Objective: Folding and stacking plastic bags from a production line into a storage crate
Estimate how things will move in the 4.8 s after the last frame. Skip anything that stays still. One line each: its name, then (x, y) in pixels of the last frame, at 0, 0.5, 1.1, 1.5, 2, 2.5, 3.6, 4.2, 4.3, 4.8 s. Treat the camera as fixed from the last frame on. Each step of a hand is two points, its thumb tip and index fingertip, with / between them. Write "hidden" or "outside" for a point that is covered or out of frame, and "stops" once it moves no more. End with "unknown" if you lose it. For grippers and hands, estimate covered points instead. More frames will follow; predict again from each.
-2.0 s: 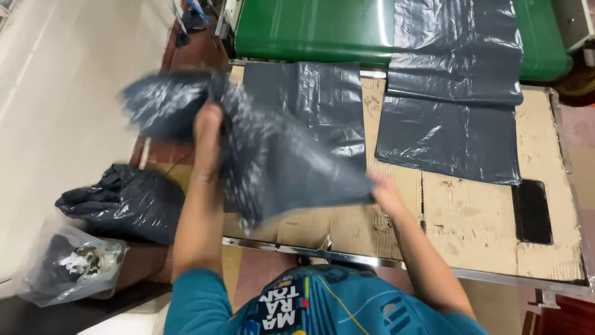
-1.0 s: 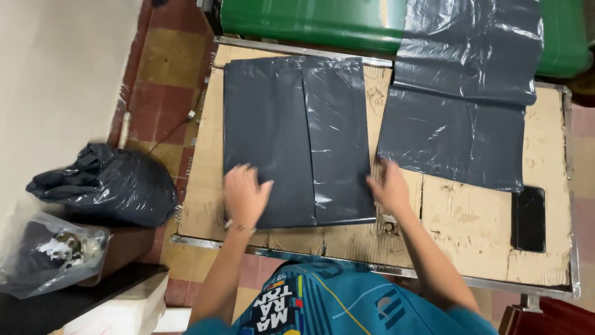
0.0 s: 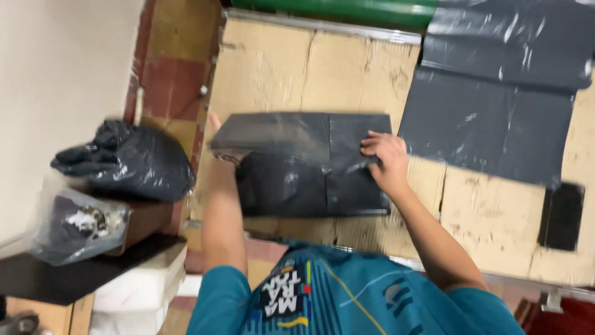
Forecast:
dark grey plastic bag: (309, 164) (308, 175) (305, 171) (311, 173) (343, 172) (302, 176) (293, 173) stops
dark grey plastic bag: (500, 86) (500, 86) (500, 86) (500, 86) (500, 86) (538, 109) (580, 77) outside outside (456, 150)
left hand: (247, 130)/(253, 137) (245, 138)/(232, 127) (280, 166)/(275, 154) (284, 239)/(276, 237) (297, 162)/(289, 164) (319, 162)/(311, 149) (428, 153)/(428, 149) outside outside (373, 116)/(370, 118)
right hand: (364, 155)/(361, 155) (361, 200)/(364, 187) (337, 161)/(336, 140) (288, 240)/(287, 211) (367, 199)/(355, 198) (501, 184)/(519, 182) outside outside outside (555, 88)/(553, 91)

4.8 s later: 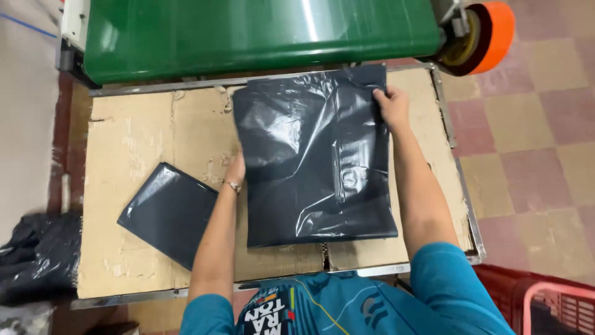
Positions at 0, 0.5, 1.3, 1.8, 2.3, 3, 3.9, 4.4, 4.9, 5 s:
dark grey plastic bag: (316, 158) (316, 158) (314, 158) (314, 200) (314, 205) (347, 215) (340, 246) (161, 226) (172, 228) (166, 233)
left hand: (247, 147)/(251, 150) (251, 154)/(241, 152) (283, 156)/(288, 158) (246, 157)/(265, 162) (280, 238)/(273, 222) (322, 173)/(320, 198) (285, 248)/(279, 246) (128, 210)/(117, 206) (157, 201)/(151, 192) (157, 204)/(151, 194)
right hand: (375, 90)/(377, 92) (361, 98)/(370, 92) (349, 104)/(362, 100) (379, 208)/(377, 207) (382, 242)/(370, 220) (366, 260)/(360, 257) (348, 237)/(355, 233) (204, 236)/(207, 229) (208, 235)/(229, 211) (197, 239)/(220, 208)

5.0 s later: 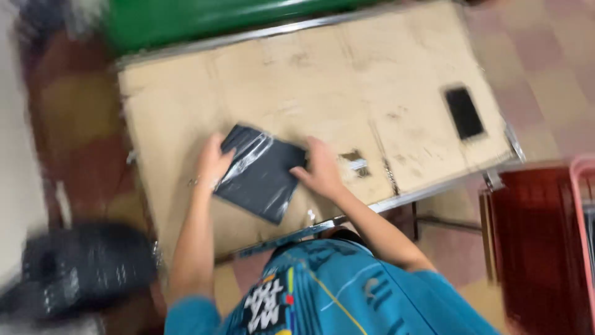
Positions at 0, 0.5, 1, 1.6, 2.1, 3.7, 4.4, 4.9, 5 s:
dark grey plastic bag: (259, 173) (444, 208) outside outside outside hidden hidden hidden hidden
left hand: (237, 153)/(226, 145) (456, 181)/(465, 152) (572, 294)/(591, 271) (524, 275)/(524, 256) (487, 254)/(491, 233) unknown
right hand: (292, 172)/(307, 139) (449, 220)/(454, 204) outside outside outside (370, 146)/(381, 134) (367, 53)/(363, 54) (352, 17)/(346, 29) (353, 42)/(354, 49)

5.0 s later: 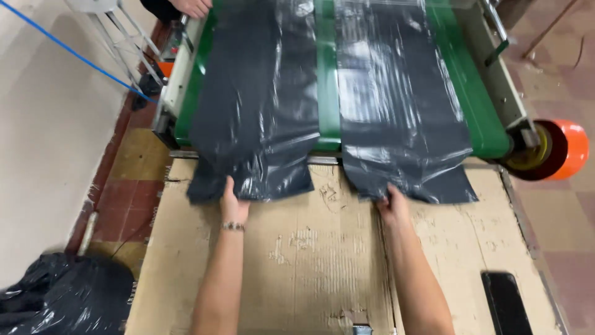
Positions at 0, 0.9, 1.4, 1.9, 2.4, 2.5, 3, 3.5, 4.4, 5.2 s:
dark grey plastic bag: (258, 102) (214, 334) (250, 253) (253, 246) (254, 248) (254, 248) (257, 233) (256, 236) (256, 291) (268, 330)
dark grey plastic bag: (400, 102) (409, 166) stops
left hand: (228, 173)/(241, 180) (150, 328)/(154, 325) (189, 330)/(174, 324) (277, 263)/(265, 241) (275, 257)/(268, 240) (272, 252)/(269, 239) (265, 229)/(272, 230) (293, 228)/(298, 226) (193, 262)/(180, 252) (251, 334)/outside
right hand: (388, 183)/(388, 188) (330, 329)/(333, 320) (327, 248)/(328, 248) (324, 224)/(334, 222) (301, 167)/(303, 163) (298, 167)/(301, 162) (305, 168)/(309, 161) (306, 163)/(312, 152) (331, 328)/(325, 326) outside

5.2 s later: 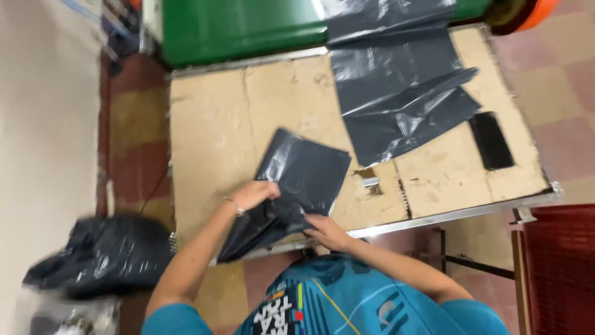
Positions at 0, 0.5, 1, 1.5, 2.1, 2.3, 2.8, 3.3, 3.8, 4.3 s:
dark grey plastic bag: (290, 191) (257, 179) (247, 185) stops
dark grey plastic bag: (400, 70) (394, 46) (388, 52) (403, 46) (395, 94) (407, 161) (416, 123) (378, 115) stops
left hand: (277, 190)/(282, 195) (227, 168)/(217, 162) (351, 136)/(335, 135) (342, 130)/(337, 130) (348, 165)/(328, 154) (358, 246)/(373, 233) (356, 117)/(361, 120) (324, 98)/(317, 102) (326, 98)/(318, 93) (364, 96)/(372, 104)
right hand: (307, 227)/(301, 223) (388, 160)/(388, 156) (451, 83)/(459, 76) (460, 66)/(454, 63) (482, 142)/(491, 131) (507, 191)/(501, 184) (520, 87)/(518, 87) (422, 62)/(433, 58) (415, 59)/(437, 48) (425, 52)/(426, 45)

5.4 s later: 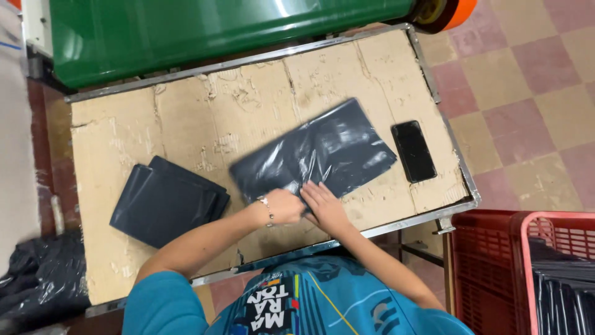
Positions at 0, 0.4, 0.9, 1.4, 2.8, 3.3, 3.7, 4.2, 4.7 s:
dark grey plastic bag: (314, 158) (343, 165) (355, 166) (321, 177) (178, 202) (173, 208) (169, 217) (267, 277) outside
left hand: (302, 215)/(295, 212) (300, 137)/(310, 162) (326, 150)/(316, 146) (207, 177)/(197, 166) (136, 189)/(130, 187) (162, 195)/(134, 176) (166, 182)/(158, 173) (267, 262)/(249, 218) outside
right hand: (305, 214)/(302, 193) (362, 197)/(356, 206) (378, 197)/(379, 196) (352, 177)/(354, 173) (201, 215)/(210, 204) (175, 270)/(154, 255) (172, 240)/(177, 208) (302, 281)/(311, 264) outside

